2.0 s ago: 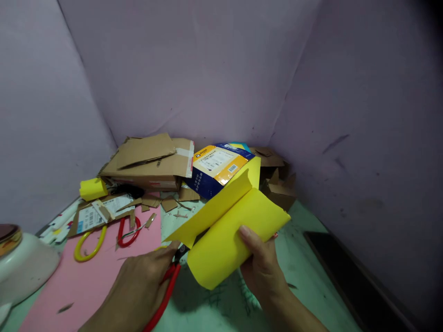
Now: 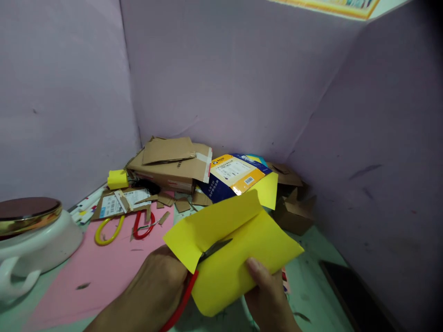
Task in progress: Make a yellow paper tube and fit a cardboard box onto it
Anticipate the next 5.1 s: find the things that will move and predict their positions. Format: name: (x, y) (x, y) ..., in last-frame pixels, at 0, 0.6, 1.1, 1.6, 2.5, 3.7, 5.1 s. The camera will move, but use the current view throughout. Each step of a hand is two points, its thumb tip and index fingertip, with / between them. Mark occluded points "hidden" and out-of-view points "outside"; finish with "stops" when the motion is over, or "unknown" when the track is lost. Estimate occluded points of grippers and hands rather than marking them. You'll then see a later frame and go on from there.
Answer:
scissors with red and yellow handles: (193, 275) (194, 277) (191, 277) (189, 270) (203, 265) (202, 269) (200, 264)
left hand: (192, 266)/(202, 267) (195, 275)/(213, 266) (182, 277)/(201, 276) (189, 275)/(198, 274) (191, 293)/(218, 250) (202, 289)/(216, 274) (195, 275)/(210, 264)
right hand: (249, 258)/(248, 227) (244, 260)/(238, 230) (246, 263)/(240, 230) (245, 261)/(241, 229) (248, 257)/(253, 226) (245, 262)/(252, 231) (242, 267)/(245, 237)

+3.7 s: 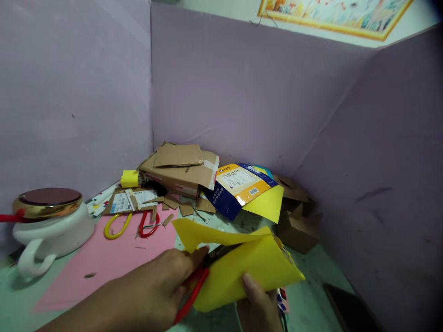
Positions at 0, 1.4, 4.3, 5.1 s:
yellow paper tube: (246, 269) (241, 271) (279, 242) (283, 242)
left hand: (200, 291)/(214, 279) (195, 277)/(209, 269) (200, 295)/(204, 264) unknown
right hand: (244, 271)/(253, 241) (241, 276)/(246, 247) (286, 241)/(284, 224) (299, 239)/(291, 222)

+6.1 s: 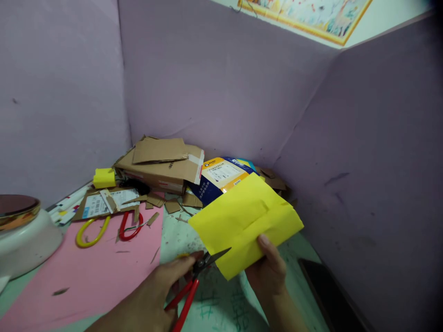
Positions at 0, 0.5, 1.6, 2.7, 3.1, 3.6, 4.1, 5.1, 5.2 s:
yellow paper tube: (253, 232) (254, 235) (252, 239) (250, 241) (253, 238) (232, 248) (205, 240) (194, 237) (194, 239)
scissors with red and yellow handles: (192, 277) (193, 277) (193, 279) (192, 279) (165, 250) (130, 221) (115, 228) stops
yellow paper offcut strip: hidden hidden hidden hidden (182, 213) (133, 185) stops
left hand: (186, 305)/(204, 255) (188, 298)/(209, 255) (193, 290)/(210, 260) (196, 289)/(210, 275) (165, 247)/(171, 234) (125, 217)/(128, 218) (185, 260)/(184, 228) (176, 247)/(174, 232) (176, 250)/(175, 237)
right hand: (260, 233)/(257, 215) (257, 234)/(248, 216) (256, 237)/(249, 216) (251, 241)/(245, 219) (255, 234)/(254, 218) (242, 237)/(230, 231) (229, 253)/(223, 225) (219, 246)/(216, 240) (219, 251)/(216, 243)

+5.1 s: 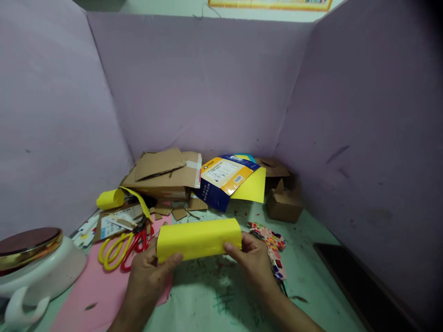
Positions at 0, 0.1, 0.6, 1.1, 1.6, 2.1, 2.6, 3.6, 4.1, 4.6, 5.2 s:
yellow paper tube: (199, 240) (198, 242) (195, 242) (201, 236) (203, 238) (207, 240) (190, 244) (183, 247) (215, 264) (208, 247) (204, 243)
left hand: (182, 251)/(180, 238) (181, 254)/(181, 242) (175, 259)/(178, 245) (174, 245)/(179, 241) (174, 256)/(173, 257) (127, 243)/(143, 226) (163, 230)/(163, 227) (165, 228)/(166, 224) (204, 215)/(192, 193) (194, 274)/(212, 225) (182, 273)/(186, 225)
right hand: (222, 244)/(221, 239) (222, 249)/(220, 242) (227, 250)/(227, 252) (221, 246)/(219, 248) (227, 234)/(220, 232) (227, 235)/(224, 234) (225, 253)/(221, 232) (245, 238)/(233, 203) (215, 290)/(204, 246) (237, 226)/(238, 215) (225, 241)/(230, 221)

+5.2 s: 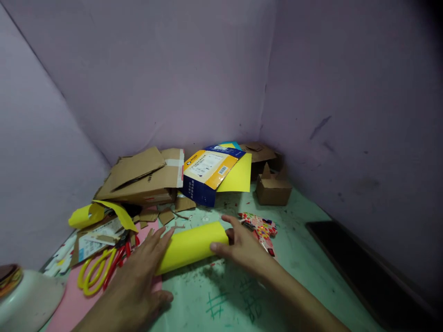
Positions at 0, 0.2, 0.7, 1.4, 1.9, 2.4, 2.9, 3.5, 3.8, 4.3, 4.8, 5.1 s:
yellow paper tube: (190, 247) (192, 243) (196, 246) (187, 252) (179, 258) (196, 251) (191, 250) (218, 238) (225, 232) (226, 231) (246, 216) (245, 219)
scissors with red and yellow handles: (113, 258) (113, 258) (113, 258) (113, 258) (113, 258) (113, 258) (113, 258) (116, 256) (89, 268) (61, 205) (171, 258) (180, 257)
yellow paper offcut strip: (120, 212) (120, 212) (120, 212) (120, 212) (120, 212) (120, 212) (120, 212) (120, 212) (106, 229) (29, 263) stops
left hand: (168, 286)/(168, 232) (169, 266)/(173, 229) (154, 251)/(156, 252) (139, 255)/(148, 255) (153, 266)/(164, 255) (142, 266)/(152, 230) (169, 274)/(183, 239) (115, 260)/(117, 258) (105, 246)/(103, 259) (85, 191)/(78, 196) (174, 274)/(183, 239) (177, 270)/(185, 236)

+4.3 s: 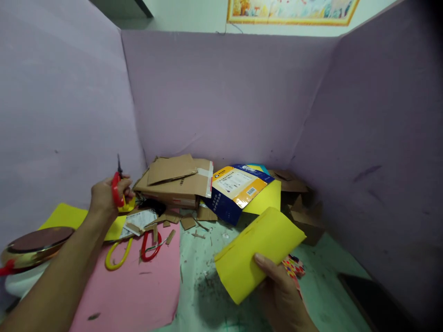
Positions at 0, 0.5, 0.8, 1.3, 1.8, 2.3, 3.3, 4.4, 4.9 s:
yellow paper tube: (259, 253) (278, 243) (278, 246) (279, 246) (280, 247) (273, 251) (268, 254) (266, 257) (261, 262)
scissors with red and yellow handles: (120, 187) (198, 263) (202, 265) (203, 266) (204, 268) (203, 266) (204, 268) stops
left hand: (138, 180)/(132, 183) (201, 280)/(209, 248) (199, 278)/(208, 246) (194, 267)/(205, 240) (196, 264)/(207, 247) (194, 262)/(206, 244) (197, 264)/(208, 249) (196, 265)/(209, 248) (195, 267)/(211, 245)
right hand: (257, 249)/(252, 229) (271, 247)/(275, 228) (269, 250)/(276, 227) (270, 252)/(275, 228) (272, 250)/(276, 227) (263, 257)/(268, 228) (259, 256)/(259, 230) (252, 266)/(255, 239) (244, 272)/(246, 242)

